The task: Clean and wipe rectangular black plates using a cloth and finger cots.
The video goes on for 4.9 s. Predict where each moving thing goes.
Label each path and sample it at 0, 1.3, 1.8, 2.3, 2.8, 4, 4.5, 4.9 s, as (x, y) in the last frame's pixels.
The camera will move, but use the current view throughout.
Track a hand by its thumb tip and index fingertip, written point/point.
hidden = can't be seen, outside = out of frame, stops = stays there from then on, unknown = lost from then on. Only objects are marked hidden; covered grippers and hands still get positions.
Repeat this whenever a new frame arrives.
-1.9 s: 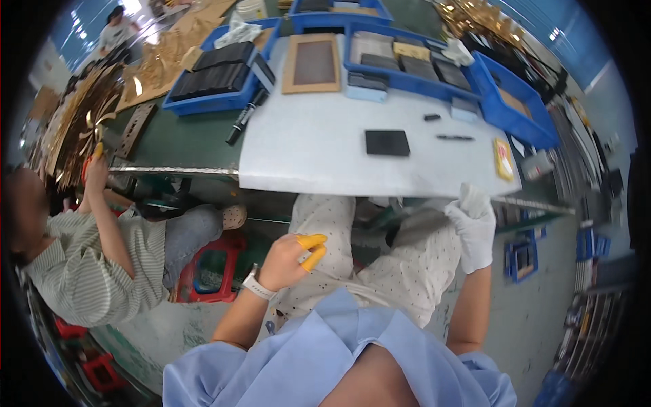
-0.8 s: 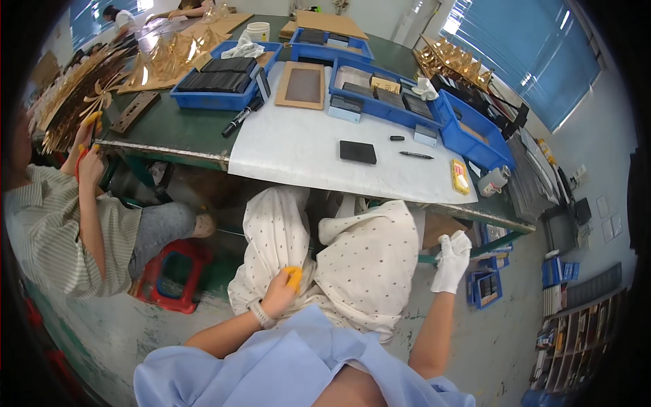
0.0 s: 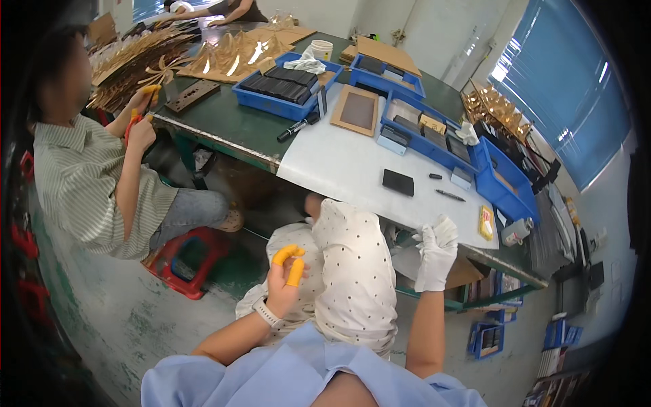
black rectangular plate with round emblem: (399, 182) (395, 183) (397, 178) (396, 173) (395, 171) (395, 162) stops
white wiping cloth: (441, 231) (453, 210) (453, 208) (451, 196) (443, 144) (437, 150) (424, 149) (446, 152)
left hand: (300, 264)/(296, 247) (385, 203)/(386, 175) (386, 200)/(385, 171) (387, 194)/(384, 169) (386, 192)/(384, 165) (388, 186)/(382, 156) (389, 187)/(385, 156) (391, 188)/(385, 149)
right hand: (428, 227)/(439, 217) (446, 204)/(453, 201) (445, 204)/(451, 201) (442, 191)/(449, 189) (428, 141)/(436, 142) (424, 151)/(428, 145) (407, 152)/(415, 145) (434, 152)/(438, 149)

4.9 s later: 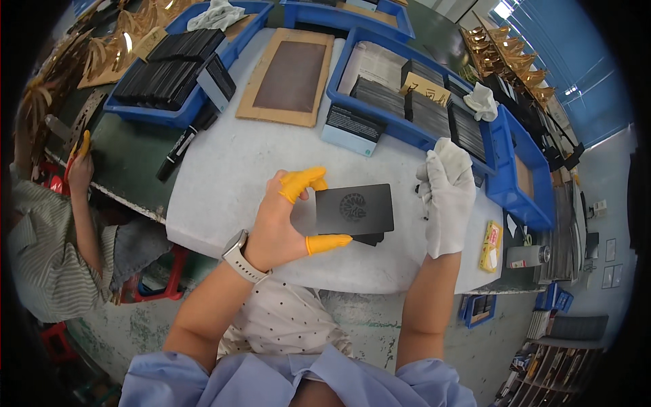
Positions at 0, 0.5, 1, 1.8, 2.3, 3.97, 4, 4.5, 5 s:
black rectangular plate with round emblem: (354, 210) (353, 208) (363, 172) (340, 187) (343, 182) (344, 203) (345, 202) (350, 204) (381, 169)
white wiping cloth: (452, 161) (426, 163) (427, 165) (368, 196) (371, 195) (393, 170) (387, 173) (418, 158) (439, 163)
left hand: (342, 240)/(327, 173) (341, 238)/(325, 171) (341, 225)/(303, 152) (347, 238)/(316, 148) (345, 236)/(312, 150) (336, 239)/(331, 159) (335, 238)/(330, 158) (335, 239)/(329, 158) (333, 205)/(319, 175)
right hand: (429, 157)/(438, 152) (408, 159)/(411, 155) (396, 160)/(414, 158) (324, 212)/(331, 176) (325, 206)/(334, 185) (370, 178)/(386, 166) (355, 190)/(371, 175) (391, 158)/(404, 153) (415, 153)/(424, 153)

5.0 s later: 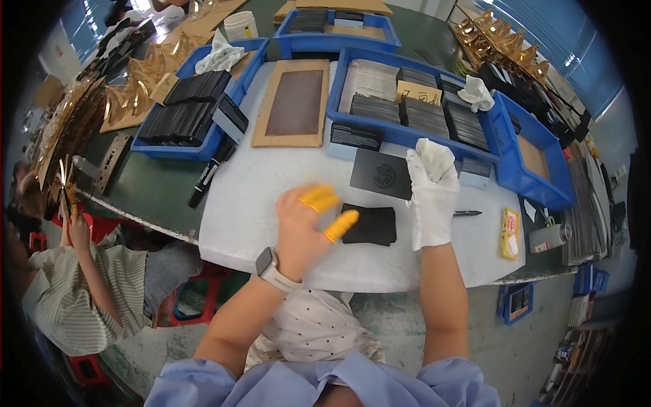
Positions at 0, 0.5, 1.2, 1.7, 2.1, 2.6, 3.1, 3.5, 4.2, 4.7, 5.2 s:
black rectangular plate with round emblem: (382, 174) (336, 194) (346, 185) (347, 184) (358, 200) (364, 217) (360, 215) (360, 216) (355, 213) (265, 224) (265, 224)
white wiping cloth: (434, 159) (370, 191) (377, 186) (372, 194) (432, 156) (399, 168) (407, 170) (427, 164) (422, 164) (378, 185) (273, 256)
left hand: (345, 214)/(328, 187) (372, 238)/(333, 178) (360, 227)/(327, 176) (351, 224)/(328, 178) (352, 234)/(342, 188) (357, 249)/(354, 198) (345, 247)/(329, 198) (344, 248)/(329, 202) (339, 246)/(321, 200) (259, 262)/(220, 213) (268, 272)/(242, 218)
right hand: (411, 154)/(419, 153) (336, 217)/(353, 189) (342, 200)/(346, 178) (336, 208)/(341, 181) (400, 154)/(422, 158) (377, 177)/(396, 177) (381, 178)/(390, 170) (406, 163)/(413, 153) (398, 166)/(407, 159) (358, 198)/(363, 182) (274, 264)/(258, 246)

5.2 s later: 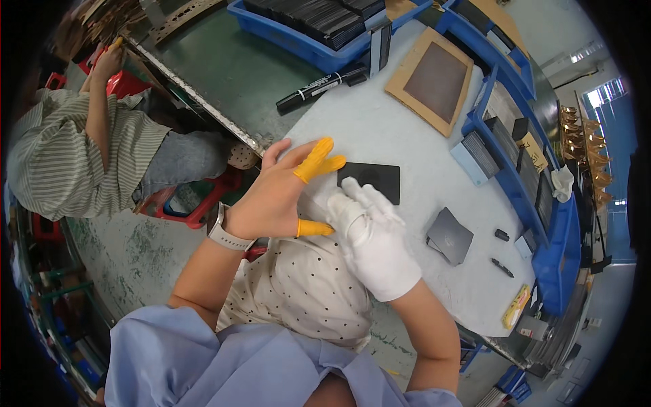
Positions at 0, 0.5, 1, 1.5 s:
white wiping cloth: (351, 217) (374, 189) (368, 180) (391, 180)
right hand: (345, 225)/(341, 198) (363, 193)/(361, 178) (354, 187)/(357, 167) (376, 178)/(385, 169)

